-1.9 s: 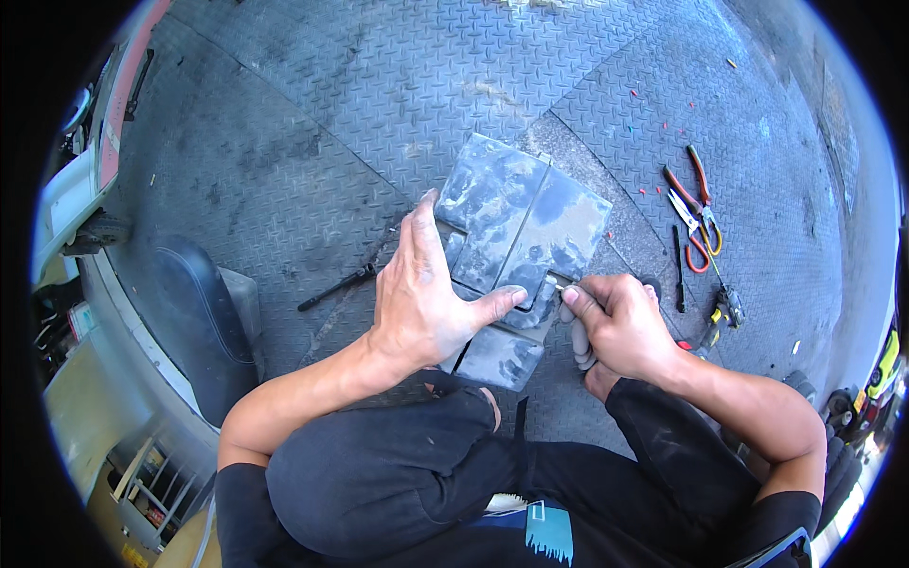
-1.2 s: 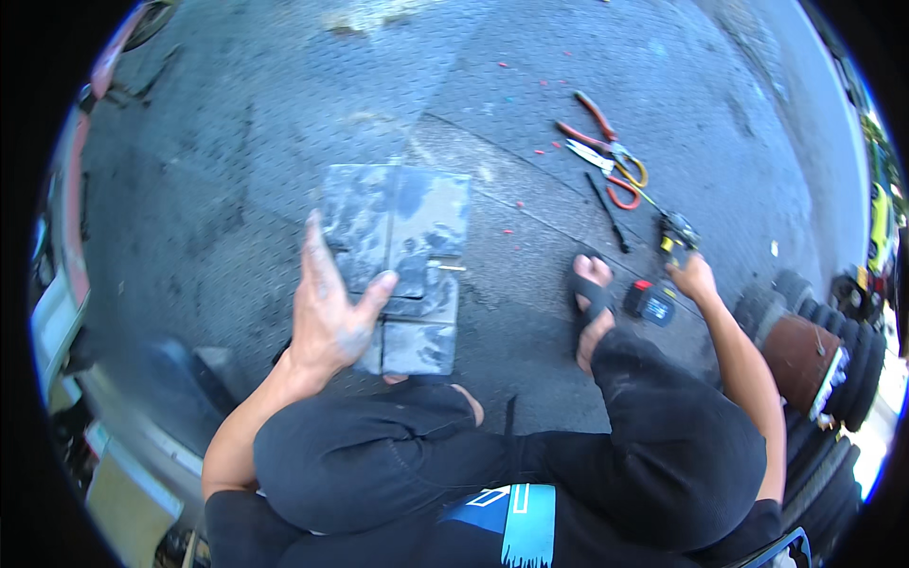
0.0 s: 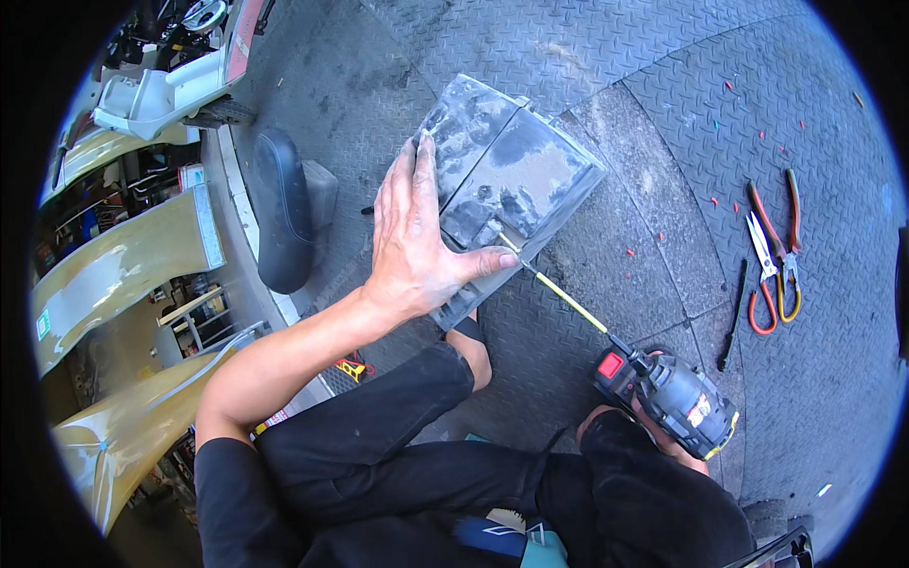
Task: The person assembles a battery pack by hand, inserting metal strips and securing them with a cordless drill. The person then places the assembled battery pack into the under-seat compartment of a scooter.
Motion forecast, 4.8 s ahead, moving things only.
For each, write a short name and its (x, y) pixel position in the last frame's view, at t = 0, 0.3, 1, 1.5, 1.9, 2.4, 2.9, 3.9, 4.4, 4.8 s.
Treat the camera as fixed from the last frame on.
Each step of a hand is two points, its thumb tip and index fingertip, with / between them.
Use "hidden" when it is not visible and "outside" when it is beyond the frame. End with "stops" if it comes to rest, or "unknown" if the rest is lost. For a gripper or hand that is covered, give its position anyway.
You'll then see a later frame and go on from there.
dusty gray battery case: (500, 192) (499, 193) (501, 185) (500, 185) (491, 190) (477, 188) (460, 160) (427, 220) (455, 231) (467, 230)
cordless drill with long bit: (672, 395) (671, 394) (668, 385) (657, 394) (665, 384) (671, 386) (678, 415) (639, 388) (660, 401) (664, 405)
black U-shaped plastic handle: (480, 241) (480, 241) (480, 241) (480, 241) (473, 253) (451, 247) (477, 210) (490, 203) (517, 190) (529, 179)
left hand: (509, 267)/(416, 142) (508, 268)/(415, 141) (508, 271)/(423, 140) (507, 269)/(422, 140) (469, 247)/(418, 164) (439, 229)/(423, 189) (427, 251)/(423, 189) (472, 173)/(462, 141) (493, 138)/(495, 128) (495, 136)/(517, 123)
right hand: (641, 397)/(654, 369) (636, 394)/(643, 373) (626, 402)/(631, 377) (634, 385)/(640, 366) (645, 381)/(652, 369) (667, 349)/(667, 339) (668, 386)/(672, 377) (621, 404)/(629, 384) (631, 409)/(642, 384) (637, 412)/(651, 385)

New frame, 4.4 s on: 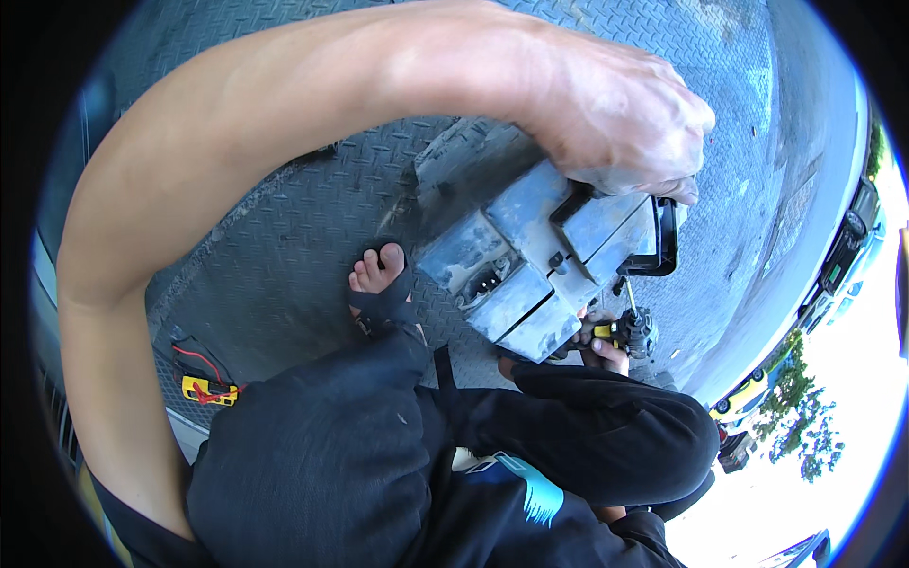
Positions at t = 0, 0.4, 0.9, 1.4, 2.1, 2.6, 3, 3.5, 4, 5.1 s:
dusty gray battery case: (537, 244) (532, 235) (581, 234) (592, 188) (579, 186) (579, 184) (584, 180) (574, 183) (590, 192) (566, 247)
cordless drill with long bit: (625, 335) (626, 337) (626, 341) (569, 323) (626, 338) (628, 345) (641, 301) (631, 241) (655, 238) (655, 238)
black U-shaped plastic handle: (662, 239) (659, 223) (632, 206) (606, 268) (601, 274) (603, 275) (608, 275) (612, 268) (597, 272) (622, 231)
left hand: (646, 174)/(644, 160) (666, 186)/(652, 157) (602, 192)/(628, 153) (552, 276)/(575, 259) (548, 268)/(566, 264) (547, 271)/(566, 268) (553, 267)/(568, 254) (535, 275)/(546, 270) (524, 281)/(538, 259) (598, 255)/(602, 191)
right hand: (595, 343)/(590, 320) (599, 344)/(597, 320) (593, 346)/(598, 323) (571, 326)/(576, 300) (595, 333)/(603, 315) (597, 338)/(607, 320) (612, 302)/(617, 284) (622, 253)/(631, 255) (588, 275)/(615, 250) (591, 256)/(625, 235)

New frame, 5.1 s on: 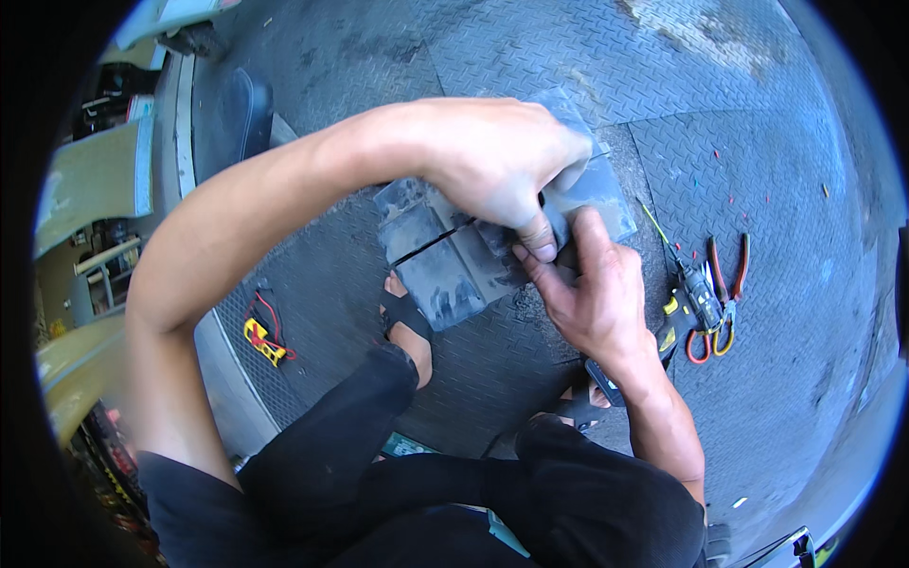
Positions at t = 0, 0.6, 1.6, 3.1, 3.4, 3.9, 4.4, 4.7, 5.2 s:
dusty gray battery case: (490, 234) (510, 222) (531, 204) (531, 204) (531, 204) (504, 180) (446, 161) (430, 160) (415, 154)
black U-shaped plastic handle: (557, 227) (599, 250) (586, 302) (548, 342) (569, 275) (585, 270) (620, 220) (710, 131) (710, 131)
long metal bolt: hidden (555, 277) (561, 341) (603, 351) (628, 288) hidden hidden hidden hidden
left hand: (525, 247)/(532, 188) (516, 216)/(523, 153) (536, 307)/(523, 285) (509, 350)/(510, 337) (476, 357)/(516, 298) (409, 258)/(442, 131) (412, 267)/(369, 137) (418, 274)/(394, 151) (414, 270)/(407, 164)
right hand: (527, 254)/(566, 235) (578, 298)/(596, 303) (600, 344)/(587, 321) (633, 338)/(641, 346) (624, 307)/(638, 322) (616, 260)/(630, 280) (581, 239)/(614, 182) (527, 260)/(529, 113) (484, 230)/(471, 119)

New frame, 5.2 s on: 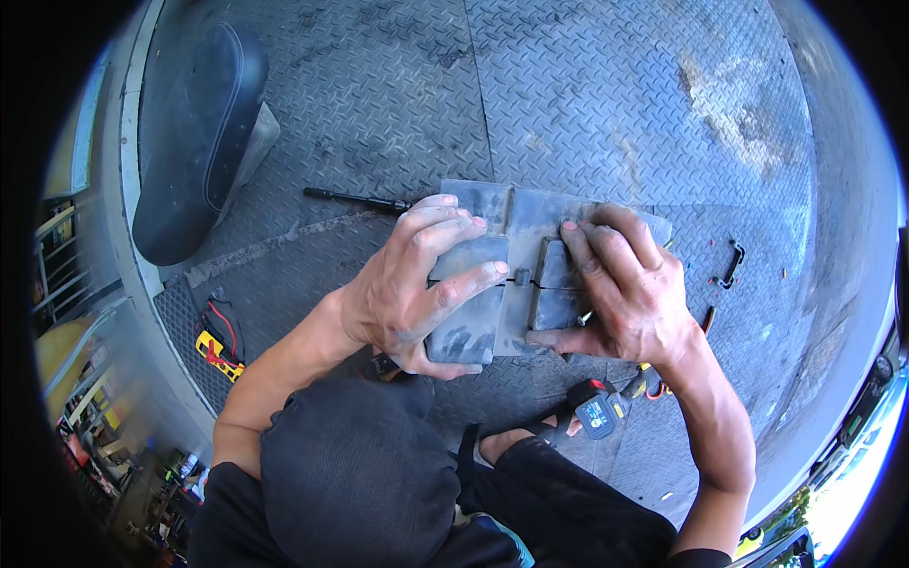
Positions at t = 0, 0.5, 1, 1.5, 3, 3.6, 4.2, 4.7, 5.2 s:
dusty gray battery case: (528, 273) (566, 180) (562, 192) (522, 233) (529, 246) (537, 254) stops
black U-shaped plastic handle: (733, 264) (733, 264) (733, 264) (733, 264) (737, 261) (503, 269) (467, 270) (463, 267) (457, 274)
long metal bolt: hidden hidden hidden hidden hidden hidden (430, 325) (466, 307) (485, 285)
left hand: (470, 362)/(501, 267) (487, 221)/(500, 83) (486, 151)/(461, 96) (419, 266)/(418, 227) (435, 232)/(457, 213) (427, 236)/(438, 232) (462, 233)/(469, 227) (466, 248)/(456, 227) (480, 274)/(455, 230)
right hand: (554, 336)/(572, 224) (614, 125)/(624, 101) (658, 82)/(619, 116) (513, 105)/(556, 148) (735, 267)/(747, 250) (532, 306)/(543, 275) (447, 345)/(450, 323) (476, 322)/(477, 302) (493, 289)/(490, 276)

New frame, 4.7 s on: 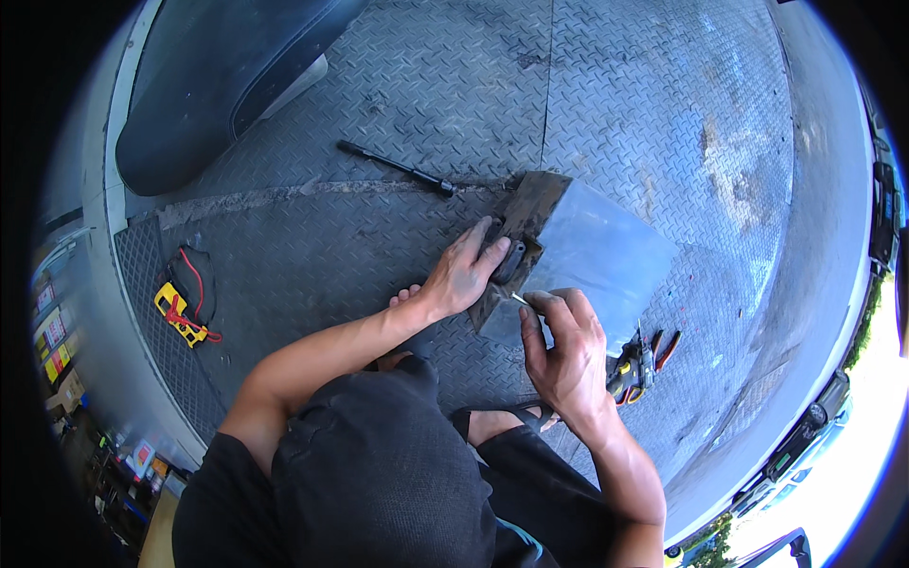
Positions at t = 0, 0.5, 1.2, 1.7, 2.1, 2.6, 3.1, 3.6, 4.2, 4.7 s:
long metal bolt: (520, 300) (531, 281) (571, 288) (591, 246) (592, 255) (601, 252) (567, 256) (540, 262) (534, 260) (531, 254)
left hand: (504, 242)/(484, 219) (517, 269)/(483, 221) (508, 267)/(500, 230) (508, 263)/(504, 238) (511, 252)/(504, 241) (496, 254)/(503, 244) (507, 251)/(516, 247) (516, 256)/(511, 241) (532, 274)/(499, 234) (540, 273)/(497, 236)
right hand: (527, 315)/(533, 297) (537, 287)/(541, 274) (557, 287)/(560, 272) (620, 237)/(600, 241) (611, 245)/(595, 243) (618, 241)/(602, 241) (561, 252)/(566, 245) (544, 279)/(557, 259) (546, 274)/(567, 286) (548, 283)/(558, 283)

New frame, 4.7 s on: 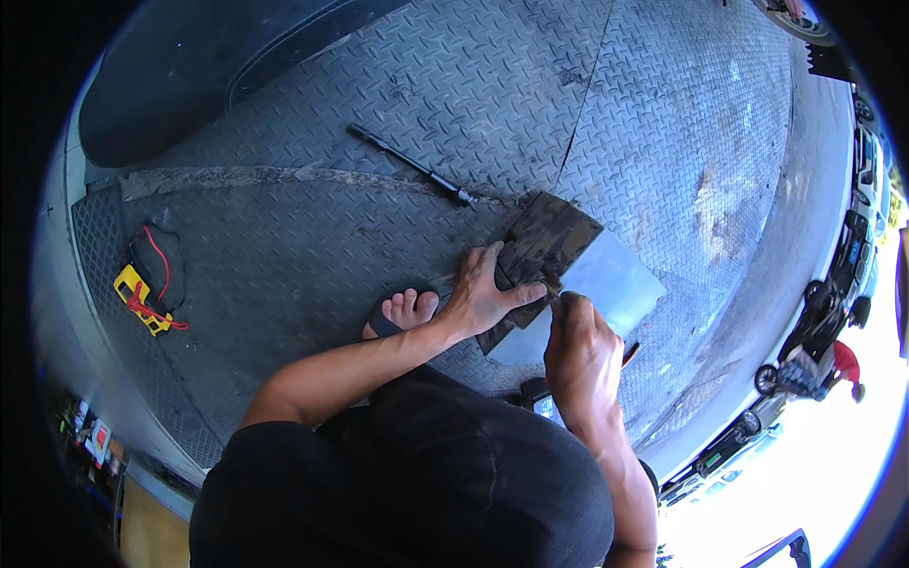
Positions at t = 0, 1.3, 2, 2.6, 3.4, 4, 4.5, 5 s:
cordless drill with long bit: (540, 398) (540, 398) (540, 398) (579, 378) (650, 428) (641, 424) (645, 434) (640, 436)
left hand: (541, 294)/(493, 242) (540, 293)/(504, 244) (537, 274)/(510, 247) (521, 260)/(519, 249) (533, 266)/(497, 238) unknown
right hand: (557, 315)/(566, 316) (555, 295)/(578, 290) (566, 309)/(584, 310) (567, 381)/(573, 377) (616, 444)/(625, 427) (610, 433)/(620, 410) (612, 434)/(624, 413) (611, 447)/(624, 416)

